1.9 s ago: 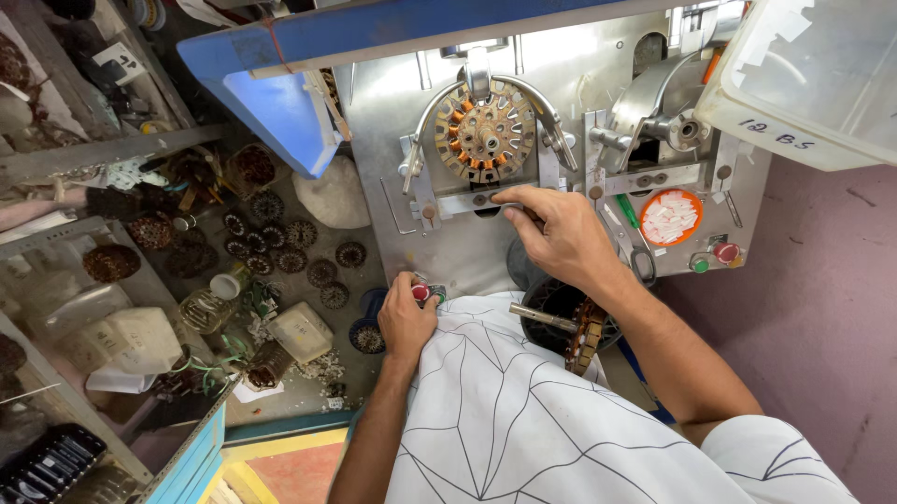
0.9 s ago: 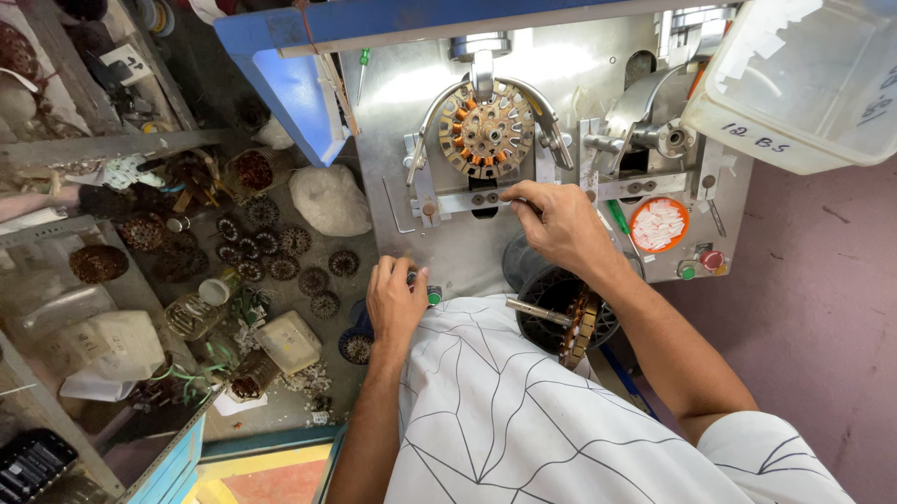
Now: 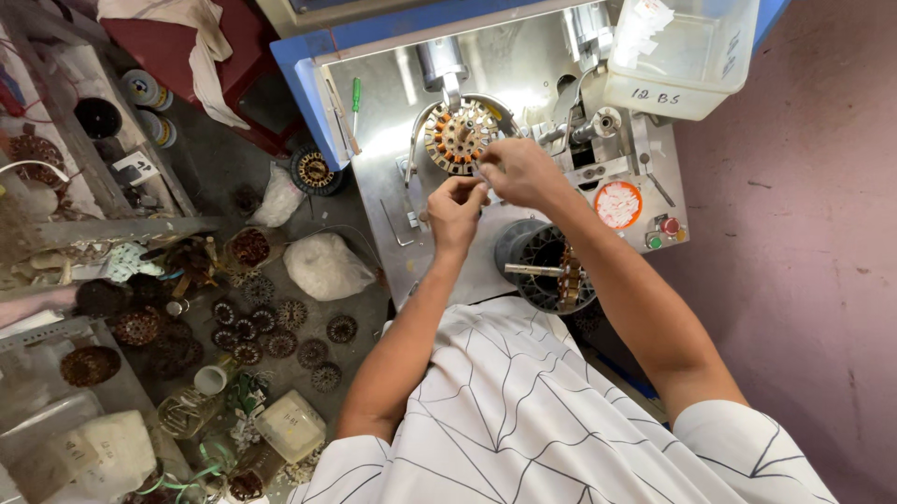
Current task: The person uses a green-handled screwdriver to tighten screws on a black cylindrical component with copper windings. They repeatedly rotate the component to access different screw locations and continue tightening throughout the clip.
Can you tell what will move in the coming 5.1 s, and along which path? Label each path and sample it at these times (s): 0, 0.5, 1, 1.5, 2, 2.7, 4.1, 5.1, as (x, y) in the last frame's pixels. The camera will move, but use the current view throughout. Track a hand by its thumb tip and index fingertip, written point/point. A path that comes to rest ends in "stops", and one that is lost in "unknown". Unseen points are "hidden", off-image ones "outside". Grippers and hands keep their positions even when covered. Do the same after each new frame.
round partly wound stator core: (461, 136) (472, 130) (478, 127) stops
left hand: (483, 183)/(482, 180) (469, 152)/(464, 156) (478, 140)/(474, 143) (474, 135)/(471, 143) (486, 166)/(479, 168) (477, 282)/(478, 289) (480, 303)/(478, 275) (514, 285)/(512, 279)
right hand: (486, 167)/(485, 161) (485, 152)/(480, 147) (487, 149)/(486, 141) (490, 149)/(487, 144) (483, 197)/(495, 174) (490, 258)/(486, 236) (488, 308)/(484, 293) (537, 290)/(524, 275)

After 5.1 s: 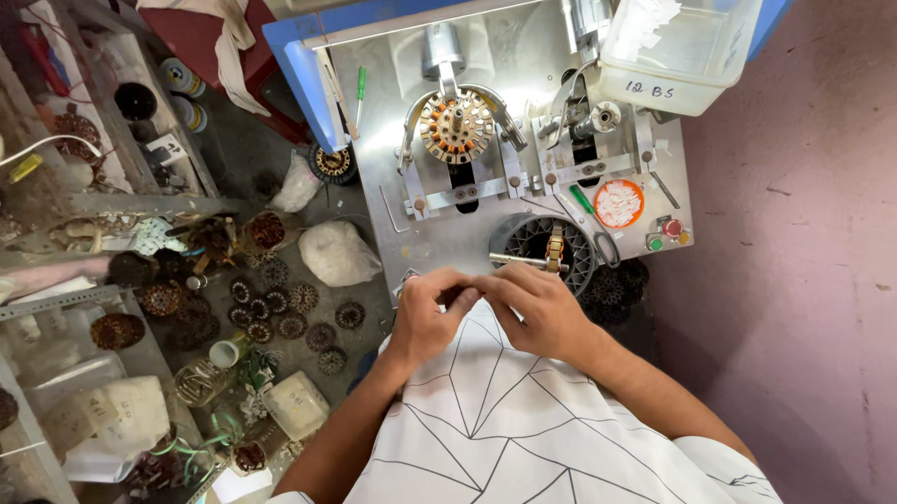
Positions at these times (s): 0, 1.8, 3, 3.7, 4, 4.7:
green-handled screwdriver: (589, 209) (589, 209) (589, 209) (579, 204) (605, 200) (561, 265)
copper-wound stator with steel shaft: (555, 252) (555, 252) (500, 260) (492, 254) (492, 245) (506, 245)
black plastic spool: (542, 252) (542, 252) (504, 257) (497, 243) stops
left hand: (474, 291)/(475, 285) (441, 255)/(441, 232) (510, 321)/(499, 213) (509, 293)/(499, 216) (513, 285)/(498, 215) (491, 252)/(519, 220)

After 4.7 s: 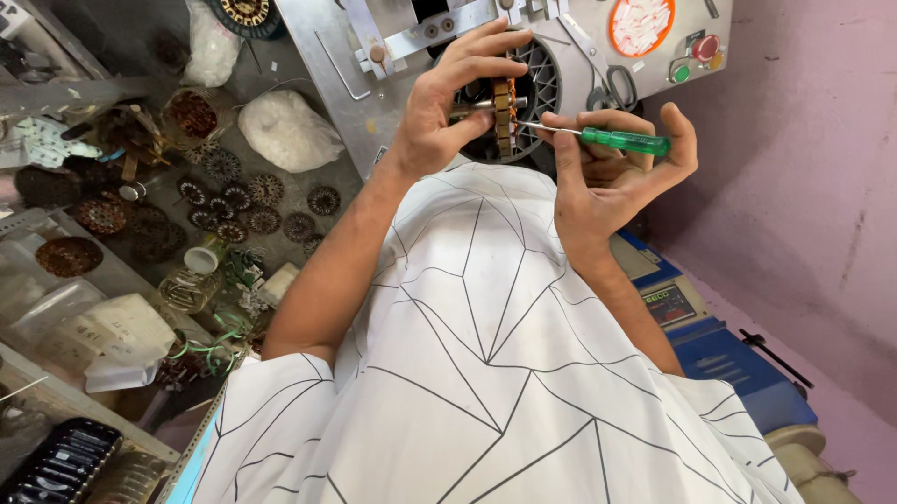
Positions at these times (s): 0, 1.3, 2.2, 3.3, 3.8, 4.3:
green-handled screwdriver: (596, 137) (581, 83) (670, 15) (676, 23) (649, 24) (654, 23)
left hand: (484, 124)/(520, 71) (498, 119)/(511, 94) (457, 80)/(471, 36) (413, 30)/(410, 13) (419, 49)/(417, 34) (432, 35)/outside
right hand: (565, 130)/(657, 115) (549, 91)/(614, 59) (653, 8)/outside (659, 20)/(670, 20) (632, 21)/outside (639, 20)/(646, 12)

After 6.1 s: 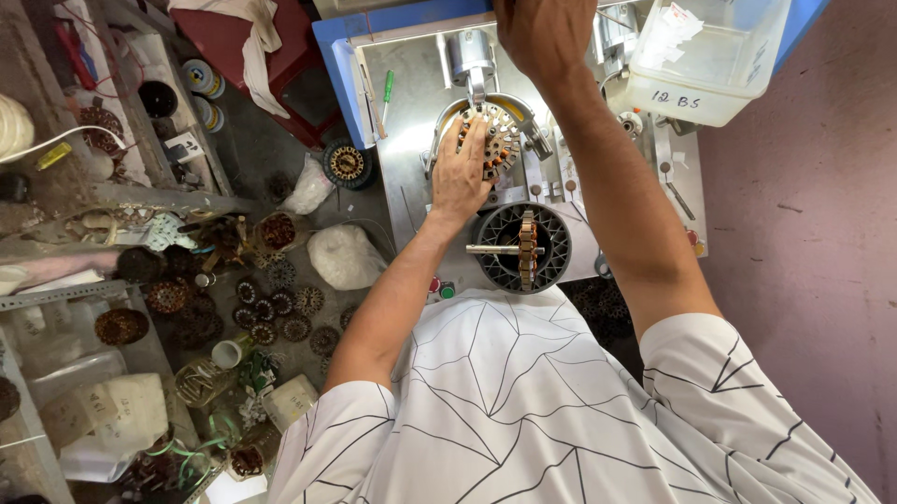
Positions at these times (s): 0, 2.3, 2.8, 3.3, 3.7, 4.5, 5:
green-handled screwdriver: hidden hidden hidden hidden (583, 184) (578, 158) (644, 201)
round partly wound stator core: (485, 140) (489, 145) (490, 146) (489, 148) (490, 122) stops
left hand: (485, 174)/(482, 119) (472, 166)/(482, 123) (471, 169)/(483, 123) (471, 166)/(482, 118) (452, 232)/(434, 224) unknown

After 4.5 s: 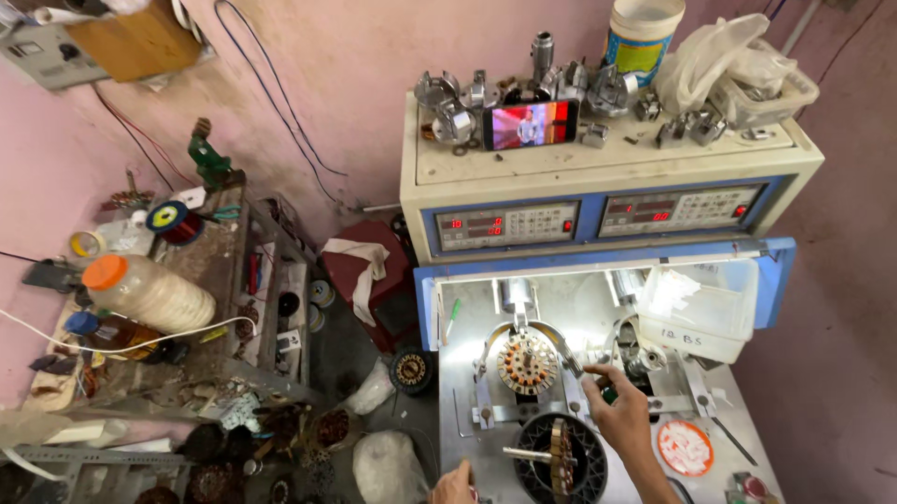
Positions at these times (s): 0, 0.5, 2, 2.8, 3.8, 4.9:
green-handled screwdriver: (608, 395) (682, 448) (716, 483) (698, 464) (602, 489) (595, 487)
copper-wound stator with steel shaft: (559, 459) (559, 459) (559, 459) (572, 449) (566, 435) (566, 460)
right hand: (587, 384)/(589, 369) (677, 442)/(700, 419) (699, 475)/(695, 461) (675, 450)/(682, 446) (580, 473)/(586, 465) (581, 472)/(581, 460)

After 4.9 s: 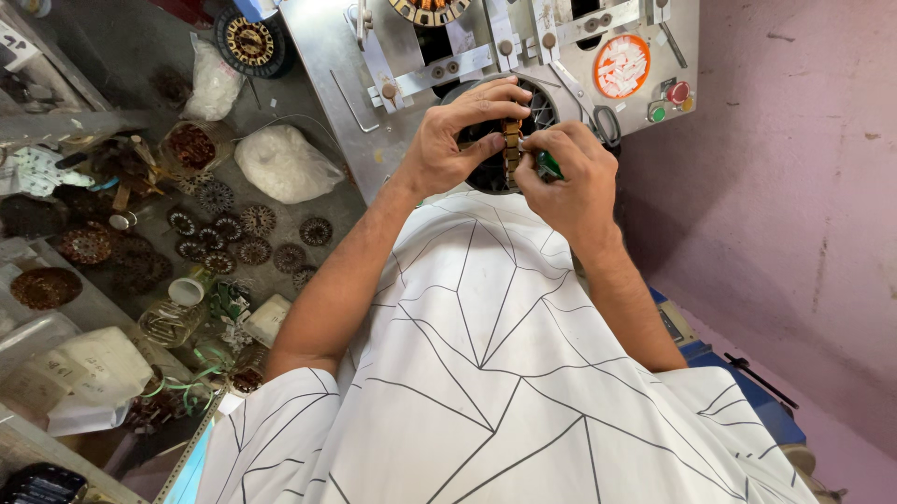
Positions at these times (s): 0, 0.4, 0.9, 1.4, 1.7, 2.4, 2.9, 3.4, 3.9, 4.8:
green-handled screwdriver: (548, 165) (548, 158) (569, 125) (570, 117) (573, 122) (596, 145) (557, 188) (564, 136) (558, 144) (558, 141)
left hand: (504, 144)/(523, 113) (507, 137)/(519, 108) (506, 155)/(520, 110) (508, 154)/(520, 114) (503, 157)/(522, 119) (527, 192)/(528, 96) (512, 154)/(528, 118) (513, 154)/(527, 118) (506, 151)/(524, 117) (503, 138)/(517, 110)
right hand: (529, 151)/(530, 139) (527, 149)/(528, 135) (528, 149)/(528, 128) (528, 147)/(536, 129) (527, 146)/(535, 128) (585, 140)/(647, 119) (543, 173)/(584, 184) (547, 139)/(577, 121) (541, 147)/(579, 147) (533, 136)/(548, 117)

